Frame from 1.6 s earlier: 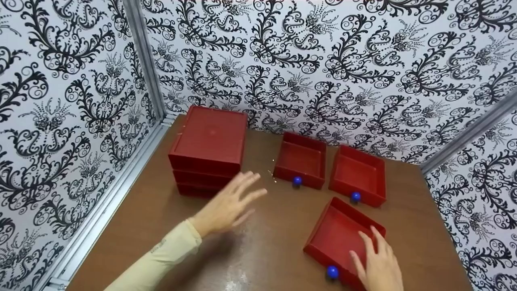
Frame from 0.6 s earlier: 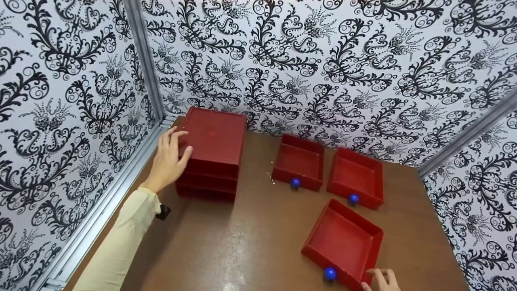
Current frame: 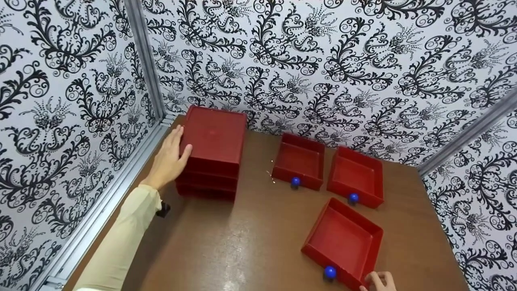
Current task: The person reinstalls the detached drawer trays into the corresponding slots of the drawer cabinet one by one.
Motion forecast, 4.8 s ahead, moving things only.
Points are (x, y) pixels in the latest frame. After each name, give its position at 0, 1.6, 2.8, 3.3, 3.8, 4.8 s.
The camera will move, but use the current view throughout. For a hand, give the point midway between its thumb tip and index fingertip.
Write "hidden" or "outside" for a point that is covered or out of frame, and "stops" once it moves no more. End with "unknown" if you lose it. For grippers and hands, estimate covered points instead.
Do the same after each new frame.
red drawer tray with blue knob: (343, 242) hidden hidden (310, 240) (299, 239) (269, 240)

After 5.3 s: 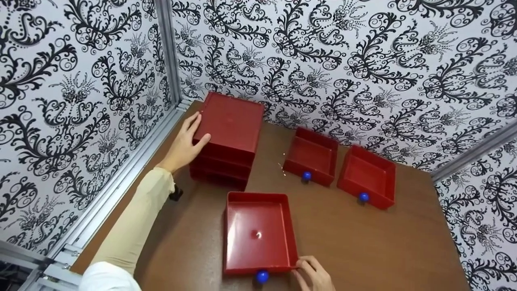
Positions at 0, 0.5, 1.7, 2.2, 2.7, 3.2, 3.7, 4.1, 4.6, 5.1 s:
red drawer tray with blue knob: (258, 234) (249, 235) (226, 231) (222, 226) (220, 220) (218, 216) (217, 213) (215, 209) (214, 204) (214, 200)
right hand: (294, 269) (286, 269) (265, 261) (259, 255) (256, 248) (253, 244) (249, 243) (245, 240) (242, 236) (239, 230)

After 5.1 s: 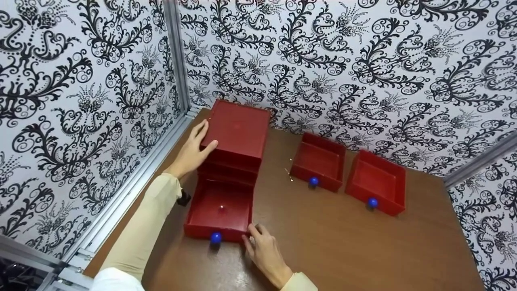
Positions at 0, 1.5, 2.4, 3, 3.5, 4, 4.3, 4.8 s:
red drawer tray with blue knob: (221, 205) (221, 193) (221, 190) (222, 189) (223, 187) (224, 184) stops
right hand: (246, 235) (244, 218) (247, 209) (250, 205) (251, 205) (253, 198) (255, 195) (256, 189)

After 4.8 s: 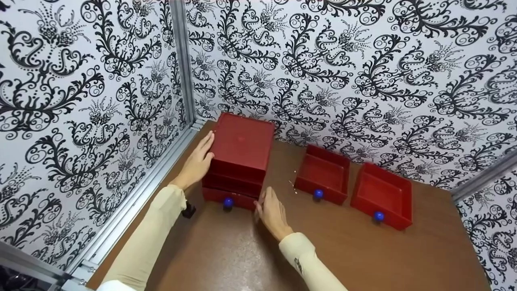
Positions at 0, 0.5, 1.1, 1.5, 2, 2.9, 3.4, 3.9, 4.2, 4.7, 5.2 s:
right hand: (261, 201) (260, 199) (260, 198) (266, 202) (315, 205) (345, 199) stops

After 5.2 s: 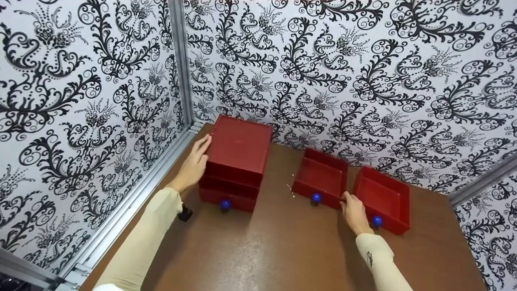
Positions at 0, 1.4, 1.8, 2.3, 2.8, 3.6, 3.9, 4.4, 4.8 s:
red drawer tray with blue knob: (320, 178) (322, 187) (320, 193) (318, 199) (318, 208) (310, 222) (304, 225) (292, 233) (280, 239)
right hand: (343, 203) (347, 217) (348, 227) (347, 238) (348, 249) (345, 268) (341, 271) (332, 276) (323, 280)

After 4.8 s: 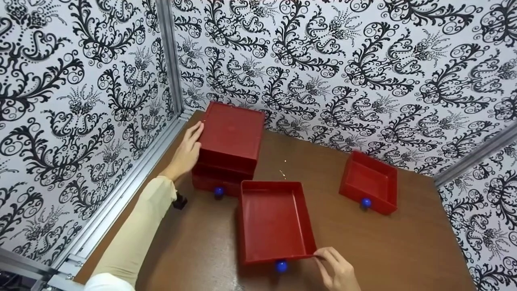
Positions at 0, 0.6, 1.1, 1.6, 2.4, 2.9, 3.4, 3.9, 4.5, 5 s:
red drawer tray with blue knob: (275, 222) (259, 225) (246, 226) (237, 226) (231, 222) (228, 218) (224, 211) (221, 205) stops
right hand: (316, 260) (302, 258) (290, 256) (281, 255) (274, 250) (269, 246) (262, 242) (257, 235) (254, 230) (255, 230)

